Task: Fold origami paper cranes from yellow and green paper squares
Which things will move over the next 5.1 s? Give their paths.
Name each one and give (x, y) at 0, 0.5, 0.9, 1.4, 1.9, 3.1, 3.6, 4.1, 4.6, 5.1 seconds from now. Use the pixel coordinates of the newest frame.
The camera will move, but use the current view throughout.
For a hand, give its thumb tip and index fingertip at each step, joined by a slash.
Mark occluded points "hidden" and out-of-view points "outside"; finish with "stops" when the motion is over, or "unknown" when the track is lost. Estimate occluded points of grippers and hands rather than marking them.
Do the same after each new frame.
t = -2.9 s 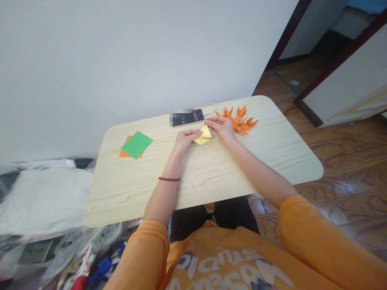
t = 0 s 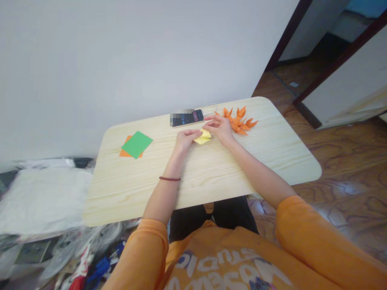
yellow folded origami paper: (204, 136) (203, 138) (202, 139) (201, 137) (201, 137) (199, 132) (198, 133) (195, 131) (202, 128) (200, 132)
left hand: (205, 132)/(201, 132) (204, 133)/(201, 133) (203, 133)/(200, 133) (201, 132)/(197, 131) (200, 131)/(198, 131) (197, 127)/(192, 120) (196, 126)/(192, 123) (193, 125)/(190, 120) (200, 127)/(197, 118) (200, 129)/(195, 122)
right hand: (201, 127)/(204, 120) (202, 129)/(202, 122) (203, 131)/(202, 124) (203, 125)/(205, 124) (201, 127)/(203, 129) (201, 127)/(199, 128) (200, 128)/(195, 128) (201, 127)/(192, 126) (202, 127)/(203, 120) (202, 127)/(203, 127)

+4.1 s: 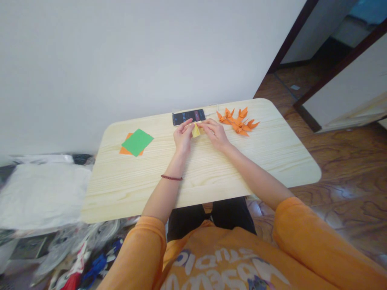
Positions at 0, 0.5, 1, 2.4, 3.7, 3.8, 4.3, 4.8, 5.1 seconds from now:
yellow folded origami paper: (196, 130) (203, 127) (202, 132) (200, 125) stops
left hand: (195, 124)/(192, 120) (201, 126)/(199, 118) (201, 128)/(196, 121) (198, 127)/(197, 125) (204, 130)/(198, 119) (204, 131)/(198, 119) (205, 129)/(201, 119) (198, 126)/(196, 124) (198, 125)/(197, 122)
right hand: (202, 126)/(194, 125) (203, 126)/(204, 120) (203, 126)/(204, 127) (204, 124)/(207, 125) (204, 123)/(205, 125) (204, 122)/(205, 124) (205, 125)/(208, 119) (207, 119)/(209, 122) (207, 119)/(208, 121)

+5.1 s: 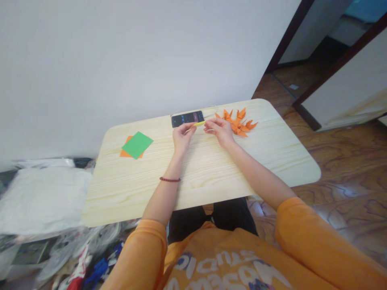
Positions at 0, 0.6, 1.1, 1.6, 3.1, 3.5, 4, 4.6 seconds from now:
right hand: (205, 121)/(207, 123) (203, 125)/(206, 124) (204, 124)/(205, 122) (206, 124)/(207, 123) (202, 126)/(203, 124) stops

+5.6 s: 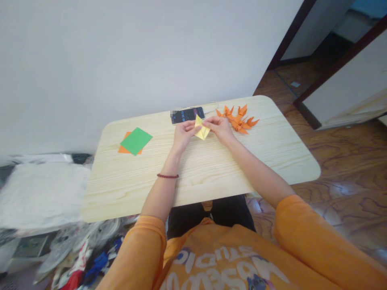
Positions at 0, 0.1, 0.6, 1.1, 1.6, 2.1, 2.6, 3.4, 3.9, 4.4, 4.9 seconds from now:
yellow folded origami paper: (201, 129) (201, 129) (201, 129) (202, 131) (204, 136) (204, 136) stops
left hand: (203, 127)/(200, 123) (203, 128)/(201, 123) (202, 126)/(200, 123) (204, 129)/(200, 124) (207, 135)/(202, 131) (207, 133)/(204, 131) (209, 134)/(204, 134) (207, 137)/(205, 137) stops

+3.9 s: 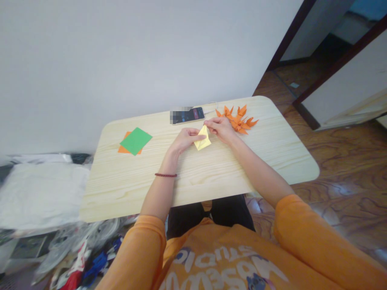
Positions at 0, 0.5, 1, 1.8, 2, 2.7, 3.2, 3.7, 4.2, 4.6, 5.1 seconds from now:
yellow folded origami paper: (203, 139) (202, 139) (202, 138) (200, 137) (201, 136) (198, 132) (198, 132) (198, 134) (199, 139) (199, 138) (196, 128)
left hand: (208, 138)/(205, 138) (207, 138)/(204, 138) (206, 137)/(203, 138) (205, 135)/(201, 135) (204, 134)/(201, 134) (200, 130)/(198, 130) (199, 129)/(197, 129) (201, 133)/(197, 133) (203, 138)/(200, 139) (203, 138)/(200, 139) (199, 125)/(196, 125)
right hand: (202, 121)/(207, 126) (201, 120)/(205, 126) (201, 122)/(207, 127) (200, 126)/(204, 129) (201, 126)/(206, 130) (199, 129)/(203, 129) (201, 130)/(202, 131) (202, 132)/(202, 133) (202, 128)/(204, 131) (204, 121)/(207, 124) (197, 127)/(203, 130)

